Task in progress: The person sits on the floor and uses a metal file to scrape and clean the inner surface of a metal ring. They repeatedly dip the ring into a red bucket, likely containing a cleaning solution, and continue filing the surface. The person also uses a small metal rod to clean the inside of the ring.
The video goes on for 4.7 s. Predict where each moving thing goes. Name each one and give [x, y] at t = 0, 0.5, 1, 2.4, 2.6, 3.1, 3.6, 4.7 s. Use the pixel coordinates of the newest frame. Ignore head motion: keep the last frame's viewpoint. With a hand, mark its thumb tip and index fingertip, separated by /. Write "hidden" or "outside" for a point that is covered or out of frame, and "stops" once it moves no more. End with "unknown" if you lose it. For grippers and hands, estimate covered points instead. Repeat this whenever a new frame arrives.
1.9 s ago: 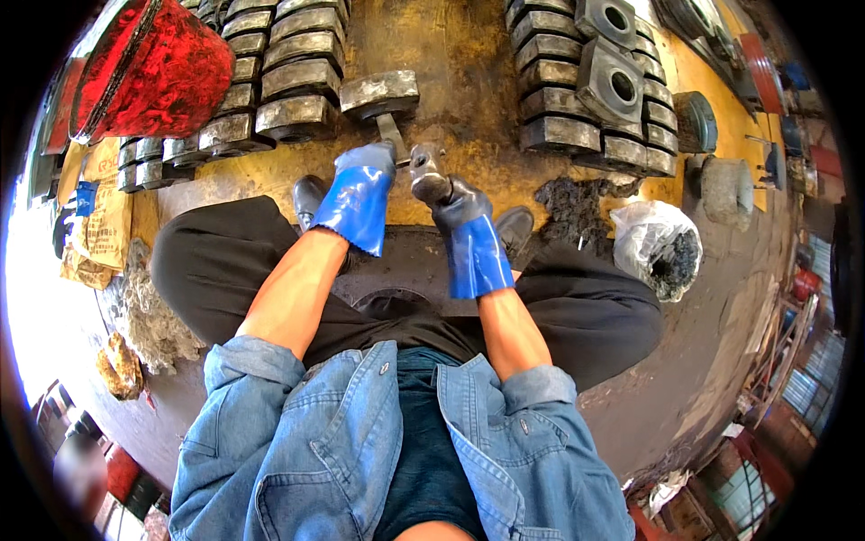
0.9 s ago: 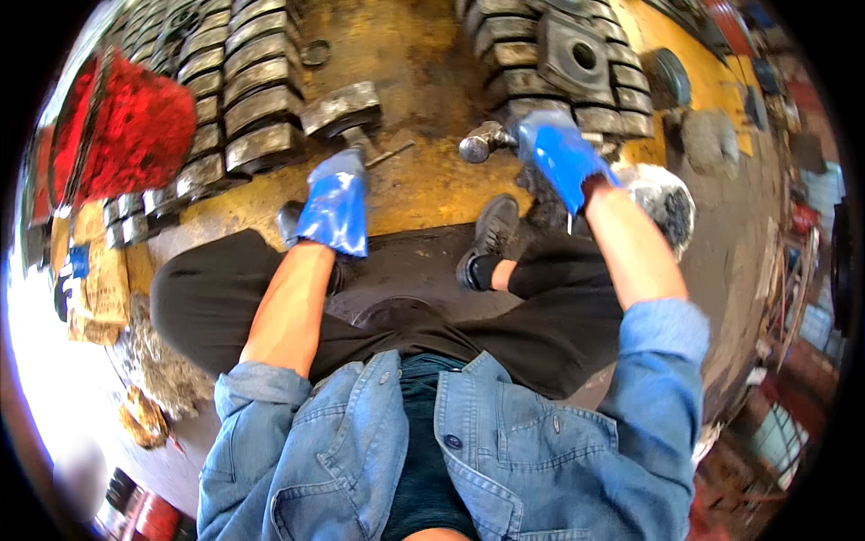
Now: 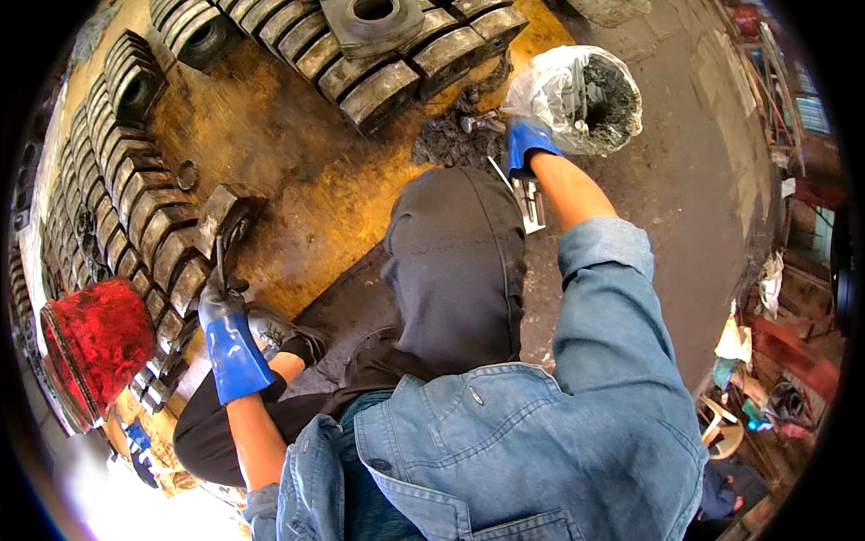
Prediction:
metal hammer: [484, 123] [429, 93] stops
flat metal file with long bolt: [220, 262] [206, 263] [189, 257] [240, 140] [256, 147] [280, 208] [280, 144] [262, 176]
square metal bearing housing: [230, 219] [230, 219] [230, 219] [228, 217] [237, 210] [235, 216] [234, 219] [270, 246]
left hand: [228, 293]/[230, 272] [223, 281]/[227, 278] [198, 286]/[195, 281] [211, 258]/[211, 255] [221, 261]/[217, 264] [225, 267]/[222, 271] [223, 261]/[217, 261] [284, 272]/[288, 272]
right hand: [518, 147]/[521, 142] [453, 92]/[460, 89] [351, 16]/outside [254, 145]/[259, 149] [273, 174]/[270, 167] [303, 241]/[307, 238] [292, 172]/[295, 165] [297, 192]/[297, 183]

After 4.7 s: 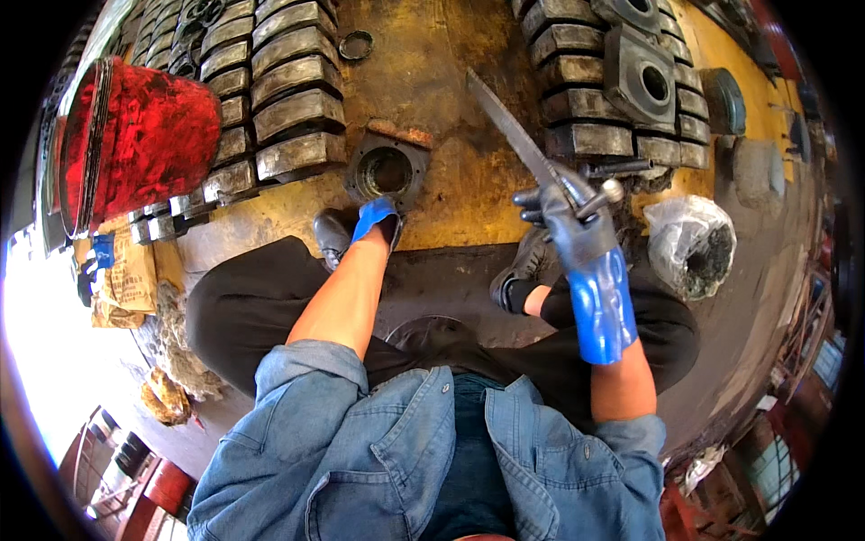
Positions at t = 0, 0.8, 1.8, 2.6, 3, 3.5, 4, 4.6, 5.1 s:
flat metal file with long bolt: [519, 139] [441, 204] [428, 184] [414, 157] [410, 151] [417, 183] [434, 193] [442, 230] [437, 231]
square metal bearing housing: [388, 170] [396, 155] [401, 147] [399, 150] [399, 150] [393, 153] [406, 143] [400, 150] [393, 153]
left hand: [388, 205]/[389, 206] [400, 195]/[392, 193] [391, 176]/[384, 167] [390, 179]/[380, 168] [385, 174]/[375, 165] [385, 183]/[372, 168] [391, 197]/[378, 176] stops
right hand: [553, 190]/[541, 174] [470, 249]/[463, 218] [457, 241]/[451, 206] [440, 206]/[448, 197] [430, 196]/[440, 191] [440, 219]/[441, 189] [450, 256]/[449, 222] [451, 257]/[451, 238] [454, 261]/[455, 239]

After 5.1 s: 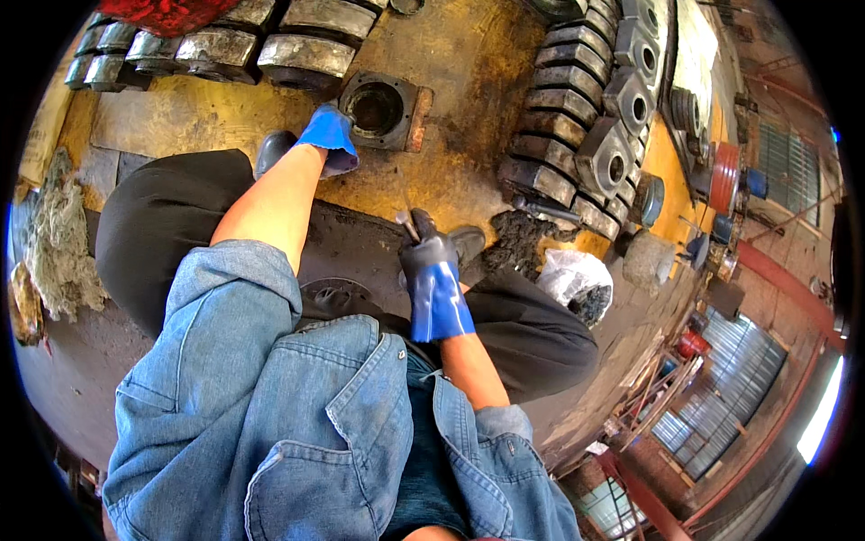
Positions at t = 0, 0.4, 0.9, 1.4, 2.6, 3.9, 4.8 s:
flat metal file with long bolt: [407, 200] [420, 182] [427, 169] [412, 182] [427, 172] [446, 139] [445, 145]
left hand: [352, 151]/[348, 123] [352, 154]/[347, 128] [352, 148]/[343, 125] [347, 137]/[338, 118] [349, 140]/[345, 125] [349, 129]/[345, 122] [350, 124]/[348, 118]
right hand: [413, 233]/[419, 213] [423, 254]/[423, 218] [440, 225]/[435, 200] [443, 227]/[436, 210] [445, 222]/[441, 200] [441, 185]/[445, 195] [445, 182]/[450, 187]

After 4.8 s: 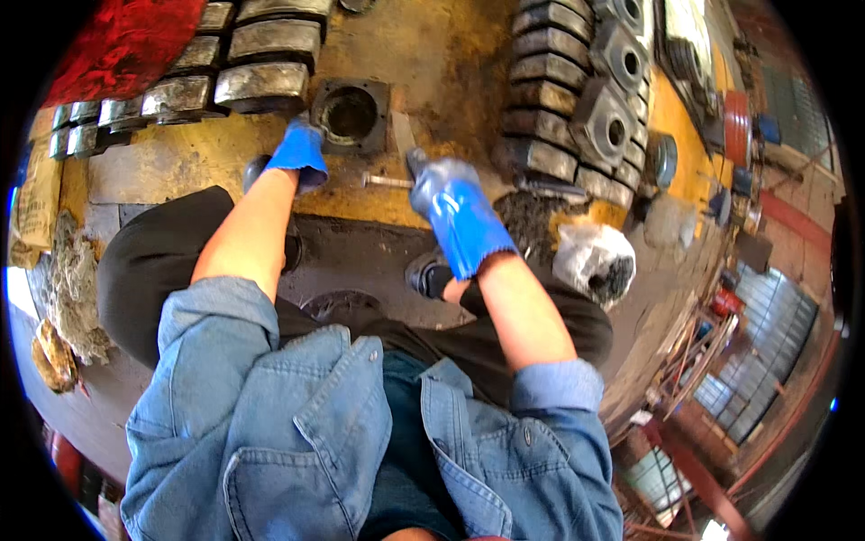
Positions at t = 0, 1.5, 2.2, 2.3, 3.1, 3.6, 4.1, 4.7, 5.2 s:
flat metal file with long bolt: [406, 141] [393, 164] [385, 149] [397, 135] [378, 146] [391, 120] [381, 126] [344, 185] [324, 165]
left hand: [319, 138]/[317, 131] [316, 139]/[310, 130] [313, 131]/[304, 123] [327, 138]/[322, 125] [307, 159]/[305, 153] [308, 139]/[322, 137] [311, 145]/[317, 136] outside outside
right hand: [412, 179]/[421, 182] [419, 243]/[412, 196] [394, 185]/[410, 195] [408, 179]/[418, 182] [377, 195]/[386, 194] [385, 168]/[390, 159] [392, 168]/[394, 158] [366, 222]/[361, 203] [331, 197]/[345, 198]

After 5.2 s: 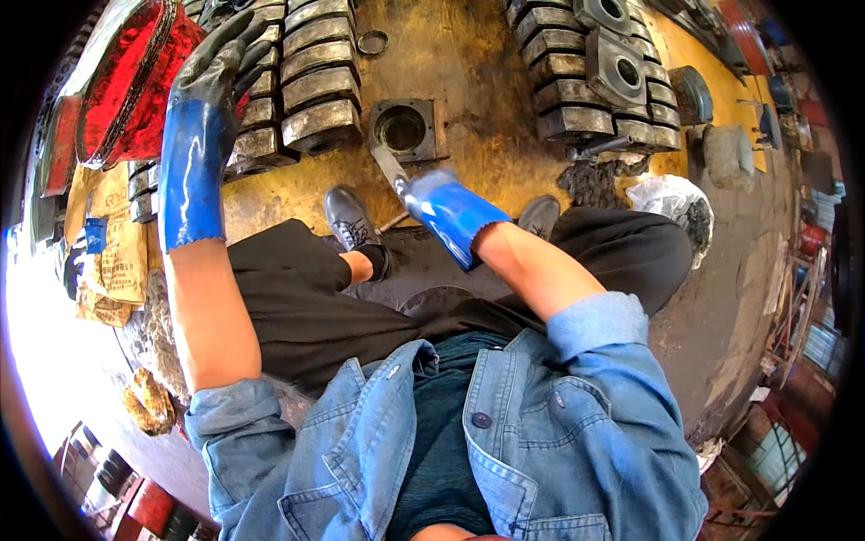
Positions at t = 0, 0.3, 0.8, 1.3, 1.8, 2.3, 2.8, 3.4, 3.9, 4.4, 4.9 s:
flat metal file with long bolt: [392, 170] [376, 145] [388, 121] [432, 127] [447, 122] [464, 130] [488, 127] [431, 141] [433, 150] [439, 170] [446, 169]
left hand: [234, 38]/[249, 17] [216, 29]/[224, 11] [226, 21]/[234, 5] [263, 3]/outside [258, 16]/outside [275, 22]/[278, 1] [273, 37]/[274, 14] [347, 21]/outside [366, 16]/[361, 3] [352, 39]/[351, 25] [357, 61]/[357, 46]
right hand: [404, 194]/[418, 197] [381, 157]/[399, 176] [388, 142]/[400, 150] [439, 164]/[445, 166] [460, 160]/[461, 159] [461, 154]/[462, 151] [485, 138]/[481, 132] [424, 166]/[423, 164] [420, 170]/[420, 169] [431, 183]/[429, 183] [442, 191]/[435, 198]

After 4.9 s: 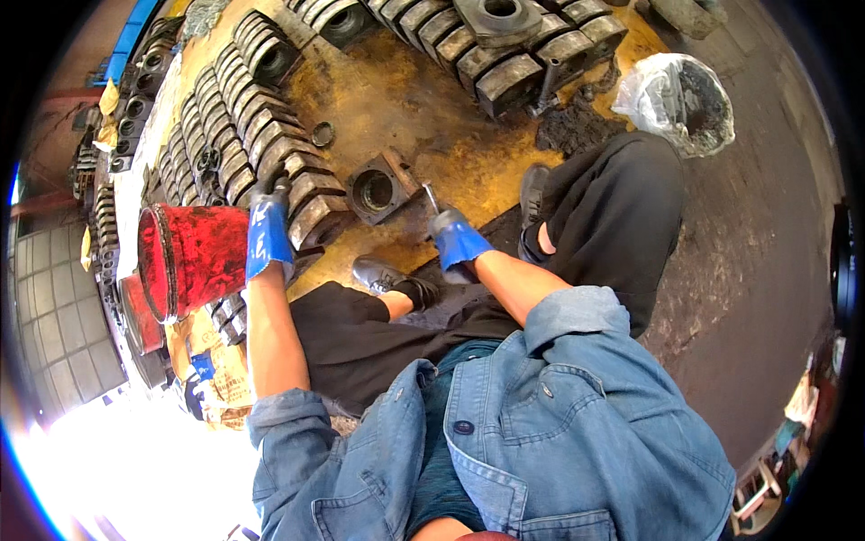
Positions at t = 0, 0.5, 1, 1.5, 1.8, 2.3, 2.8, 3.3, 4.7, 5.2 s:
flat metal file with long bolt: [431, 200] [440, 152] [420, 176] [434, 161] [435, 155] [462, 136] [379, 69] [364, 78] [333, 34] [315, 83]
metal ring: [322, 134] [322, 134] [322, 134] [331, 136] [338, 126] [341, 88] [304, 108] [306, 97] [225, 106] [286, 96]
left hand: [293, 177]/[291, 164] [334, 157]/[325, 149] [340, 141]/[330, 136] [341, 139]/[337, 141] [342, 126]/[340, 127] [334, 99]/[338, 97] [293, 131]/[293, 109] [304, 130]/[297, 105] [225, 132]/[248, 103] [285, 115]/[327, 96]
right hand: [437, 221]/[438, 228] [461, 173]/[466, 176] [439, 186]/[446, 192] [444, 169]/[454, 172] [449, 171]/[454, 175] [459, 156]/[464, 167] [433, 58]/[428, 71] [404, 72]/[393, 89] [414, 62]/[380, 73] [373, 91]/[346, 112]

